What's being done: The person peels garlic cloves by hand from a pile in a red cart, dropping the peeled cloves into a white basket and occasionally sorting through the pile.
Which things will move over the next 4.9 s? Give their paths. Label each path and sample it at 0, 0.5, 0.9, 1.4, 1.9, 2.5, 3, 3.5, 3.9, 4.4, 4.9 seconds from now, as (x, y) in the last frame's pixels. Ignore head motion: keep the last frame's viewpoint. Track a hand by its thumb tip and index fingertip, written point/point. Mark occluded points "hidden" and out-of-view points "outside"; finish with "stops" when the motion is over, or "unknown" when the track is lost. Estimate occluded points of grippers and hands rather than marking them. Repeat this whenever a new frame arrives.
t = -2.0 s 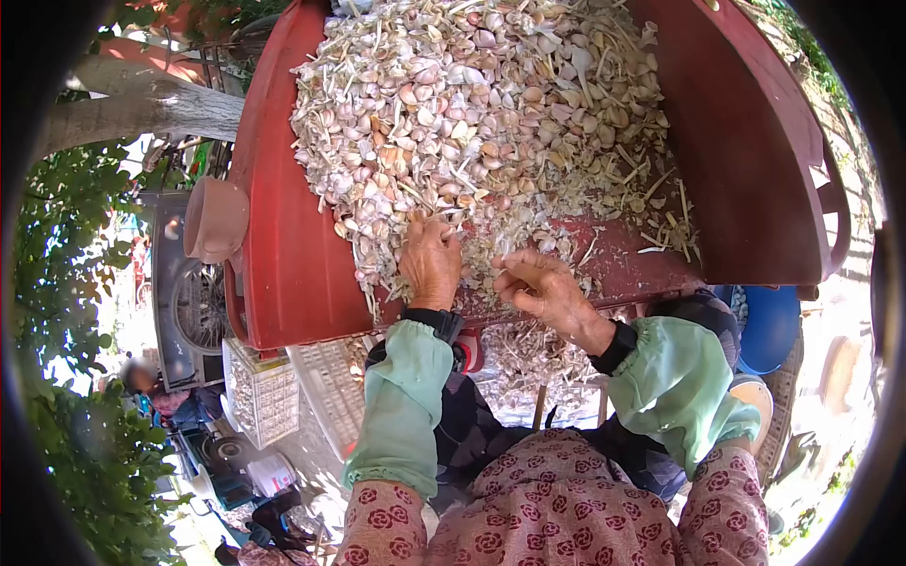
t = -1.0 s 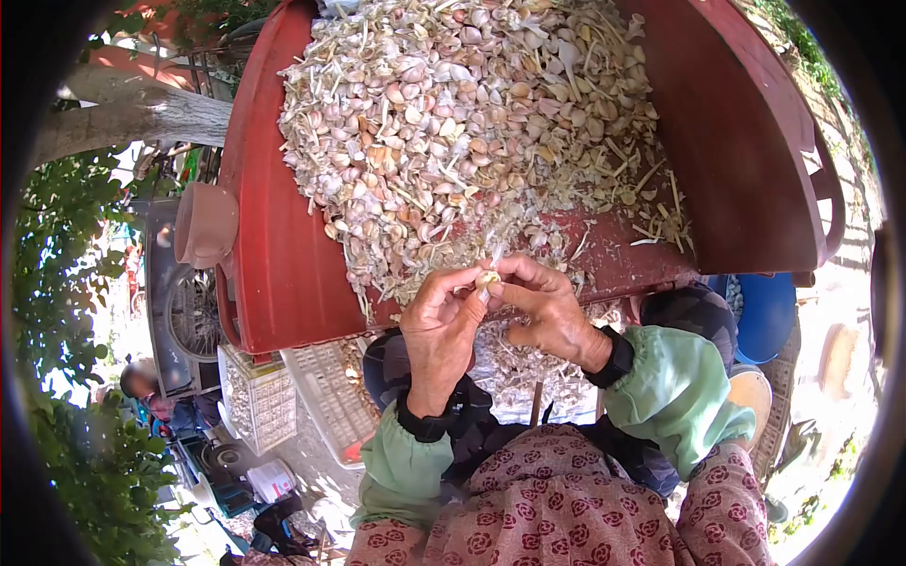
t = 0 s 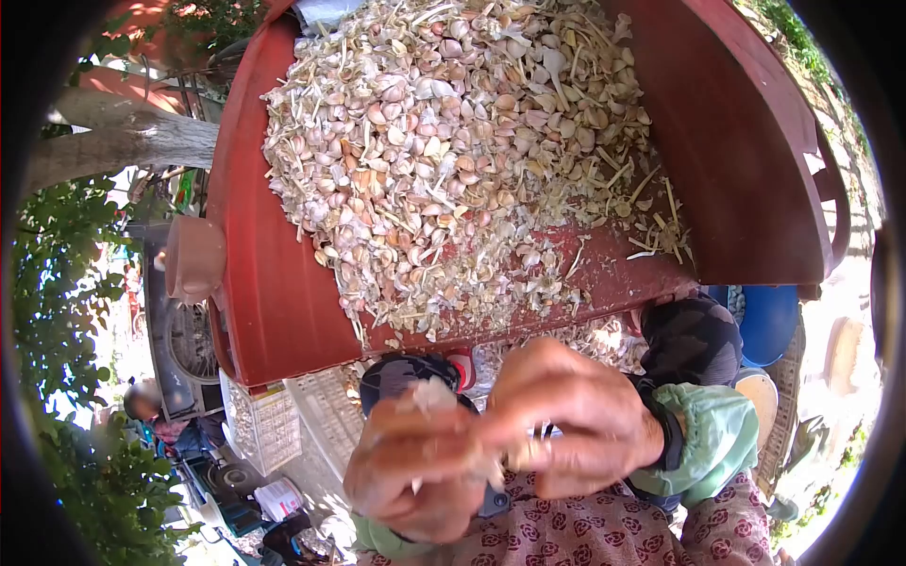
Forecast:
handful of garlic cloves: hidden (551, 302) (559, 286) (553, 304) (552, 307) (545, 307) (546, 309) (544, 311) (540, 312) (535, 321) (538, 305)
small garlic clove: hidden hidden (492, 219) (571, 446) hidden hidden hidden hidden hidden hidden hidden
left hand: (482, 446)/(476, 442) (481, 253)/(479, 243) (490, 226)/(489, 211) (582, 448)/(583, 412) outside outside outside outside outside outside (425, 264)/(418, 250)
right hand: (531, 469)/(482, 434) (550, 270)/(522, 273) (558, 259)/(534, 254) (557, 270)/(523, 272) (561, 278)/(520, 278) (552, 275)/(515, 281) (560, 278)/(519, 277) (560, 284)/(517, 282) (554, 283)/(511, 286) (547, 284)/(508, 288) (545, 273)/(511, 284)

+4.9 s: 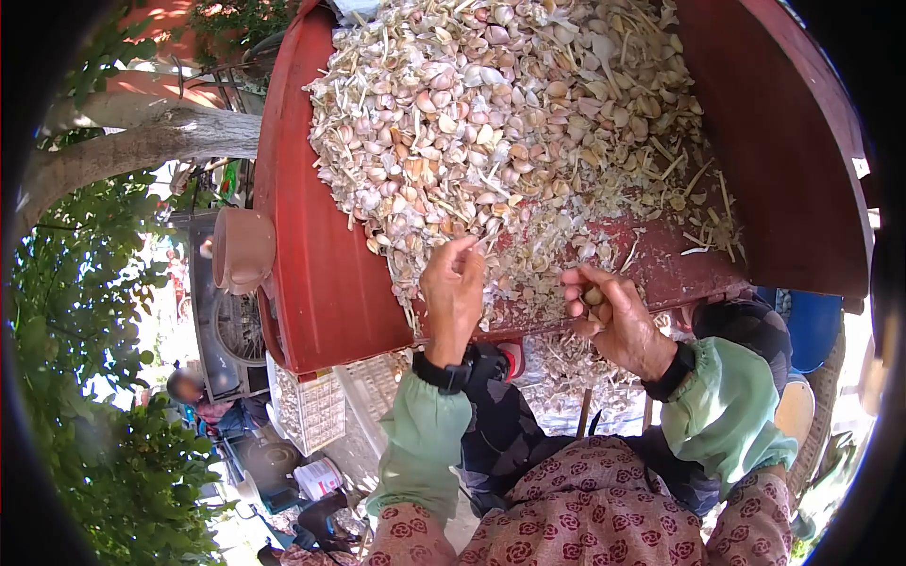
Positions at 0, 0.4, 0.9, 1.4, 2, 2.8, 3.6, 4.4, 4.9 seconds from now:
small white garlic clove: hidden (463, 239) (556, 288) hidden hidden hidden hidden hidden hidden
garlic clove with long stem: hidden hidden hidden hidden (485, 241) (579, 351) hidden hidden hidden
tan garlic clove: hidden hidden hidden hidden hidden hidden hidden (510, 211) (531, 230)
left hand: (480, 254)/(473, 240) (478, 238)/(469, 231) (559, 297)/(557, 265) (478, 244)/(474, 232) (489, 250)/(485, 235) (586, 376)/(603, 334) (636, 563)/(674, 543) (509, 246)/(509, 237) (525, 244)/(522, 227)
right hand: (602, 267)/(566, 277) (590, 275)/(563, 279) (587, 265)/(558, 279) (601, 249)/(556, 258) (594, 261)/(565, 272) (582, 300)/(564, 265) (568, 300)/(560, 278) (595, 285)/(578, 267) (573, 299)/(562, 252)

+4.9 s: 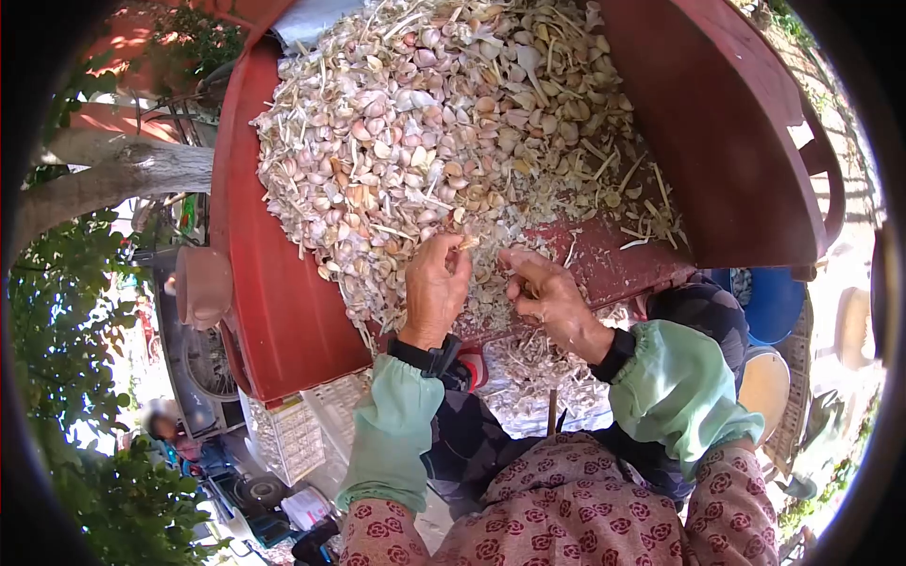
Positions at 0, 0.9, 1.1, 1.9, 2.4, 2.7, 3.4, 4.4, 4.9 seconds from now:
handful of garlic cloves: (527, 290) hidden hidden hidden hidden hidden (527, 296) (525, 310) (526, 322)
tan garlic clove: (466, 243) hidden hidden (466, 348) hidden hidden hidden hidden hidden
cream garlic clove: hidden hidden hidden hidden hidden hidden (454, 217) (575, 292) hidden
left hand: (463, 257)/(458, 242) (461, 530)/(431, 503) (461, 537)/(427, 507) (458, 351)/(453, 323) (468, 460)/(443, 453) (466, 454)/(442, 450) (462, 244)/(459, 234) (582, 298)/(565, 274) (788, 387)/(805, 378)
right hand: (511, 304)/(497, 262) outside outside (477, 371)/(468, 326) (508, 511)/(462, 501) outside (532, 262)/(504, 272) (519, 272)/(503, 278) (525, 276)/(513, 288)

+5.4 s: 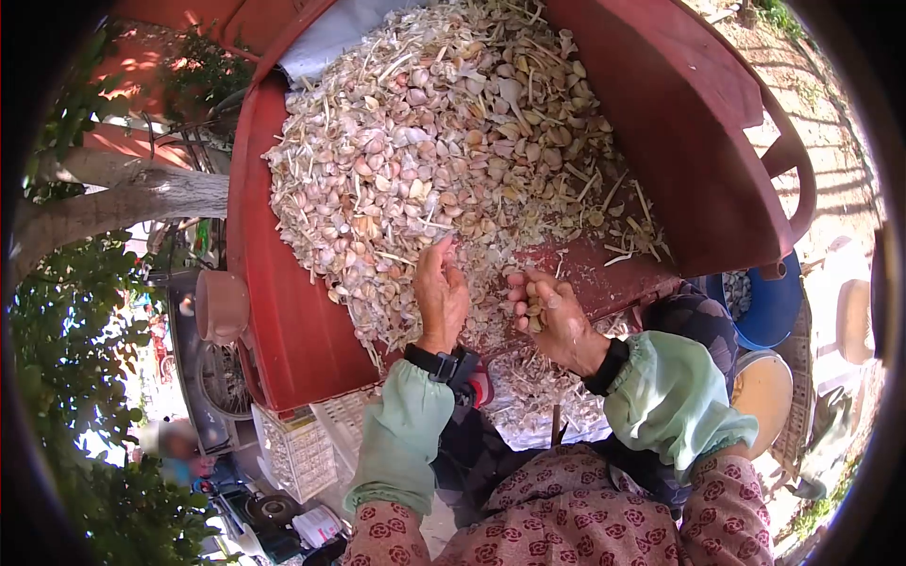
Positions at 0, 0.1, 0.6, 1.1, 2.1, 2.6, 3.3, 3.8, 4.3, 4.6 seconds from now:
handful of garlic cloves: (534, 308) (533, 307) (558, 277) (557, 282) (542, 299) (539, 312) (544, 305) (527, 301) (542, 293) (542, 293)
left hand: (454, 268)/(455, 239) (452, 248)/(454, 214) (448, 250)/(447, 219) (494, 230)/(487, 219) (467, 247)/(467, 232) (538, 286)/(536, 263) (476, 241)/(477, 230) (509, 274)/(508, 268) (480, 230)/(477, 223) (478, 224)/(474, 212)
right hand: (535, 275)/(515, 275) (532, 276)/(513, 273) (563, 245)/(543, 242) (562, 251)/(541, 246) (548, 265)/(521, 271) (533, 274)/(512, 282) (544, 274)/(522, 279) (518, 305)/(510, 275) (539, 265)/(520, 251) (537, 273)/(523, 260)

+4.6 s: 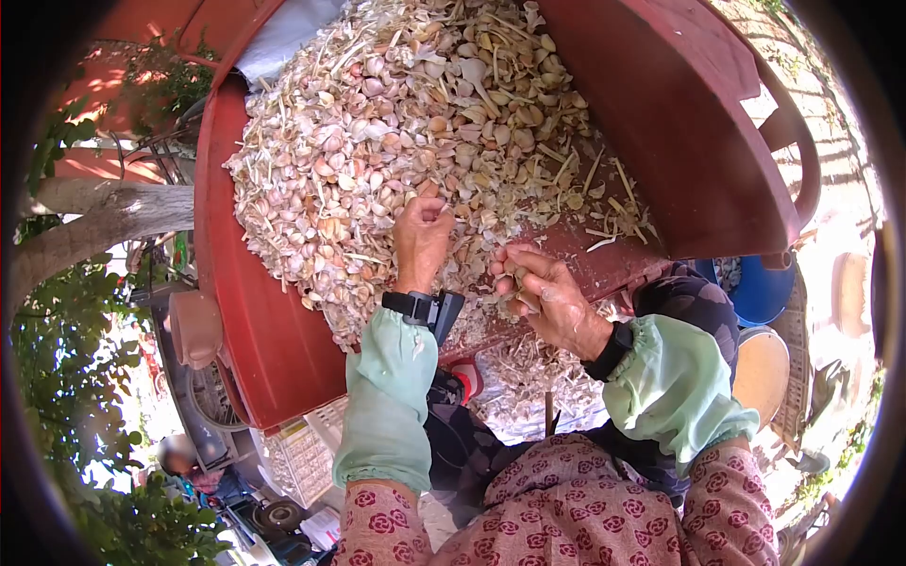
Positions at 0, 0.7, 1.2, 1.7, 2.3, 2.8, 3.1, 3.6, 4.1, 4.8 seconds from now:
handful of garlic cloves: (521, 289) (516, 296) (515, 295) (512, 299) (509, 299) (512, 297) (497, 316) (507, 307) (503, 315) (310, 476)
plump white garlic clove: hidden hidden hidden hidden hidden (442, 263) (474, 283) (501, 441) (340, 473) (272, 476)
left hand: (448, 216)/(443, 204) (465, 262)/(465, 244) (458, 227)/(453, 219) outside/(472, 549) (450, 288)/(445, 263) (434, 266)/(433, 250) (475, 289)/(470, 274) (483, 444)/(481, 428) outside (276, 490)/(268, 484)
right hand: (513, 268)/(497, 253) (521, 271)/(495, 265) (512, 298)/(487, 264) (508, 307)/(488, 271) (515, 272)/(483, 272) (510, 277)/(488, 272) (491, 323)/(474, 294) (498, 297)/(480, 279) (498, 297)/(480, 283) (322, 477)/(287, 460)

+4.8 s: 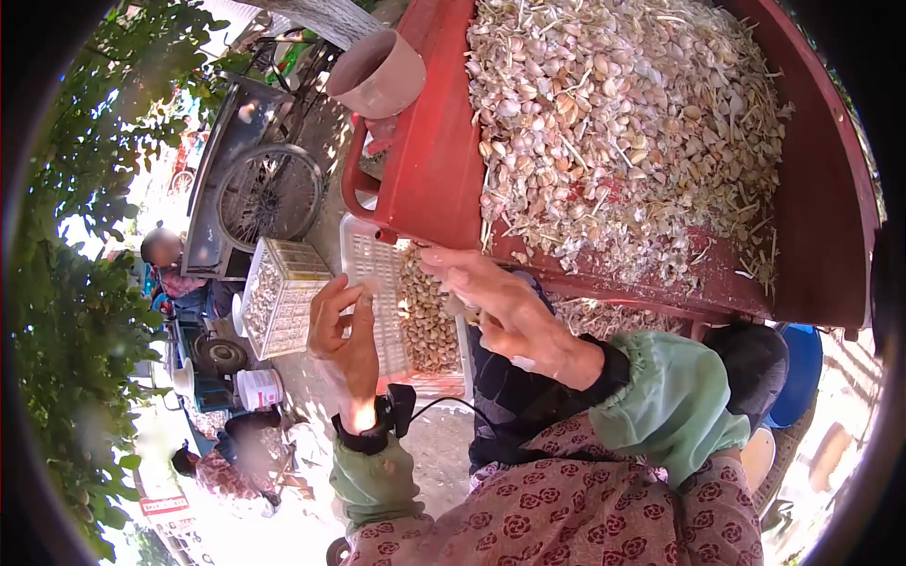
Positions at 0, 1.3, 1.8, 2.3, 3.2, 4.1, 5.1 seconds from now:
papery garlic clove cluster: hidden (671, 218) (677, 238) (666, 235) hidden hidden hidden
left hand: (359, 308)/(354, 294) (674, 213)/(673, 208) (681, 221)/(679, 224) (659, 217)/(660, 222) (674, 191)/(677, 181) (746, 452)/(777, 422) (689, 182)/(691, 179)
right hand: (471, 316)/(446, 270) (669, 269)/(672, 216) (674, 260)/(673, 241) (825, 438)/(830, 427) (711, 230)/(689, 222) (838, 395)/(844, 380) (735, 229)/(714, 224)

